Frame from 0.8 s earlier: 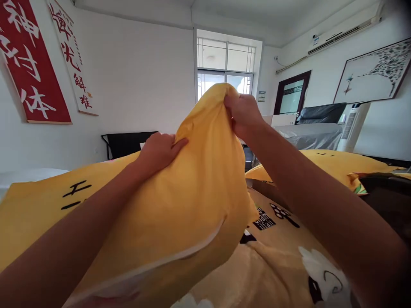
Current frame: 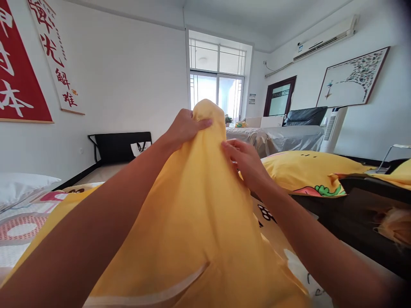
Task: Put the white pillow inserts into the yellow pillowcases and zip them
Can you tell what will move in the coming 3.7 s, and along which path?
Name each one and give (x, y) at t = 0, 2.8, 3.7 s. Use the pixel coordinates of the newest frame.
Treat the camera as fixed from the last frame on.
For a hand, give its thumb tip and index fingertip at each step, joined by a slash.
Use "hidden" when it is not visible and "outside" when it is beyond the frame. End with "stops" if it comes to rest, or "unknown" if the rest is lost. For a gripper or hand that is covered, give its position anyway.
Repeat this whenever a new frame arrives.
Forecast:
yellow pillowcase with white pillow insert: (186, 218) (149, 212) (172, 218)
left hand: (219, 122)/(207, 126) (169, 149)/(167, 147) (188, 149)/(183, 154)
right hand: (216, 141)/(217, 148) (193, 120)/(195, 125) (207, 197)/(201, 196)

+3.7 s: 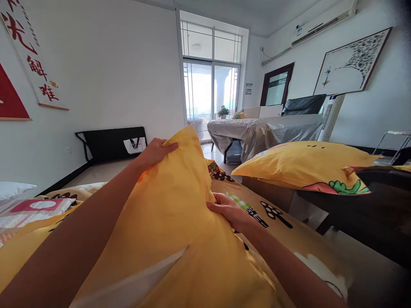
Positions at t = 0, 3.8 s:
yellow pillowcase with white pillow insert: (164, 235) (74, 255)
right hand: (208, 205)/(200, 202) (161, 248)/(174, 240)

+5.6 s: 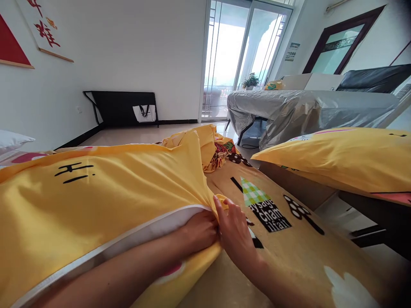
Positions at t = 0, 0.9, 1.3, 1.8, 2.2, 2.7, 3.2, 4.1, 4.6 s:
left hand: (220, 229)/(222, 229) (209, 217)/(211, 215) unknown
right hand: (228, 222)/(214, 198) (226, 211)/(222, 207) (223, 207)/(218, 207) (225, 209)/(221, 208) (224, 207)/(222, 207) (223, 208)/(222, 206) (225, 209)/(223, 208) (216, 199)/(217, 200) (217, 198)/(214, 198)

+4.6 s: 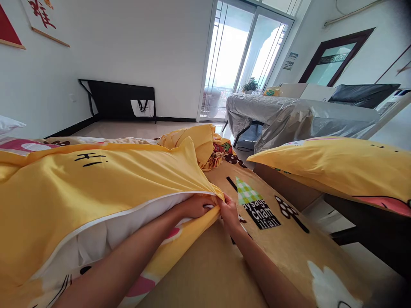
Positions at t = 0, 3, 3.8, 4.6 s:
left hand: (213, 210)/(219, 212) (215, 199)/(215, 195) unknown
right hand: (214, 195)/(211, 195) (213, 195)/(213, 199) (212, 196)/(212, 206) (213, 196)/(209, 202)

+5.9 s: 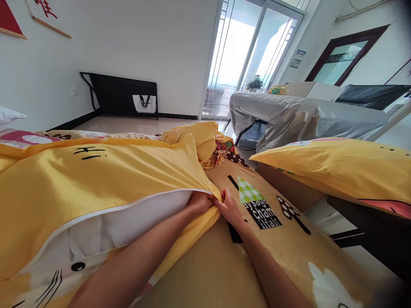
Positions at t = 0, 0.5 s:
right hand: (212, 196)/(221, 198) (210, 198)/(222, 211)

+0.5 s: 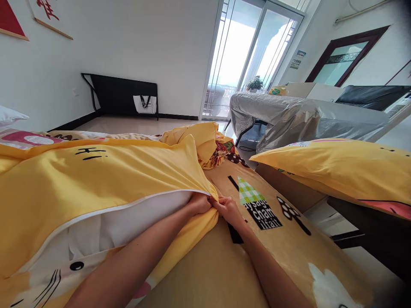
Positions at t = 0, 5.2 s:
yellow pillowcase with white pillow insert: (109, 201) (139, 224)
left hand: (218, 200)/(216, 200) (109, 201)/(123, 193)
right hand: (210, 198)/(222, 212) (231, 221)/(229, 216)

